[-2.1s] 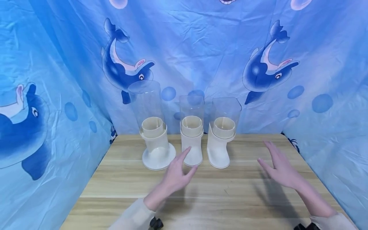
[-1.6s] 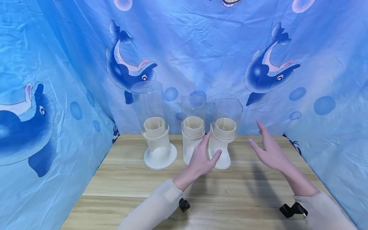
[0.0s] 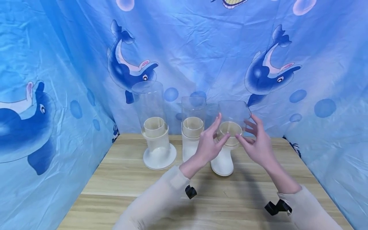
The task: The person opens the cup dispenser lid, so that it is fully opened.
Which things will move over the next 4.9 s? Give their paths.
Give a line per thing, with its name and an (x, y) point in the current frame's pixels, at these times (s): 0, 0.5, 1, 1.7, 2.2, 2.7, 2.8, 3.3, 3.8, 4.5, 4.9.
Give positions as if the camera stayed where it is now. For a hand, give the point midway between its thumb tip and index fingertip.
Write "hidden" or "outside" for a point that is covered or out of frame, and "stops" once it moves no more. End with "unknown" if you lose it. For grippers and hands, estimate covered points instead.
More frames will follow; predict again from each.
white cup dispenser base: (226, 149) (225, 159) (224, 169) (222, 173) stops
clear plastic dispenser lid: (233, 120) (233, 128) (232, 137) (230, 141) stops
left hand: (223, 124) (220, 136) (218, 145) (216, 150) (214, 151) (211, 141) stops
right hand: (241, 125) (244, 137) (242, 146) (239, 151) (241, 152) (245, 146) stops

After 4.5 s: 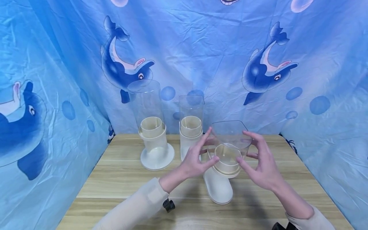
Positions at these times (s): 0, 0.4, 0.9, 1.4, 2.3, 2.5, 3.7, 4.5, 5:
left hand: (212, 144) (209, 142) (212, 145) (214, 148) (214, 152) (214, 152) (219, 158) stops
right hand: (239, 146) (242, 146) (244, 144) (244, 143) (244, 145) (246, 145) (244, 146) (246, 145) (250, 146)

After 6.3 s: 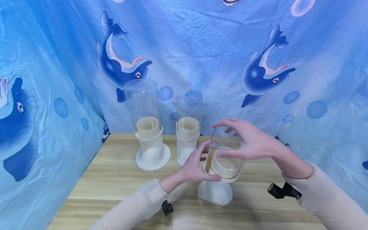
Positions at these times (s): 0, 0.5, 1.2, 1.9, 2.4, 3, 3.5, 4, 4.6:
left hand: (215, 160) (215, 160) (214, 160) (216, 162) (216, 166) stops
right hand: (212, 139) (213, 142) (214, 141) (219, 144) (220, 144) (221, 140) (236, 153) (231, 152) (225, 146)

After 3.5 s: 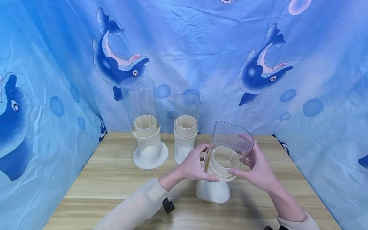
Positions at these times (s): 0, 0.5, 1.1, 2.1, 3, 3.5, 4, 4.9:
clear plastic dispenser lid: (229, 146) (225, 147) (229, 146) (254, 125) (253, 135) (250, 142) (246, 147) (247, 149)
right hand: (233, 152) (229, 150) (223, 145) (252, 109) (254, 122) (247, 130) (242, 134) (240, 137)

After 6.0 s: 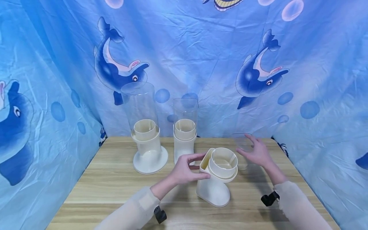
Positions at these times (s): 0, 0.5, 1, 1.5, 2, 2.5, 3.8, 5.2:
white cup dispenser base: (218, 177) (219, 178) (220, 178) (219, 177) (218, 177) (218, 177) (215, 171) (220, 146)
left hand: (206, 166) (208, 163) (208, 161) (208, 157) (207, 154) (222, 157) (218, 155) (225, 129)

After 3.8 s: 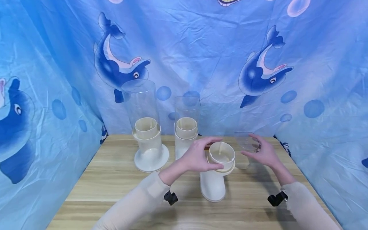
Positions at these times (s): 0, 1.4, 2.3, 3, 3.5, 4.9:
white cup dispenser base: (217, 171) (222, 145) (219, 145) stops
left hand: (220, 154) (227, 128) (224, 126) (226, 124) (194, 107) (176, 115)
right hand: (244, 143) (244, 143) (244, 143) (247, 138) (243, 121) (187, 110)

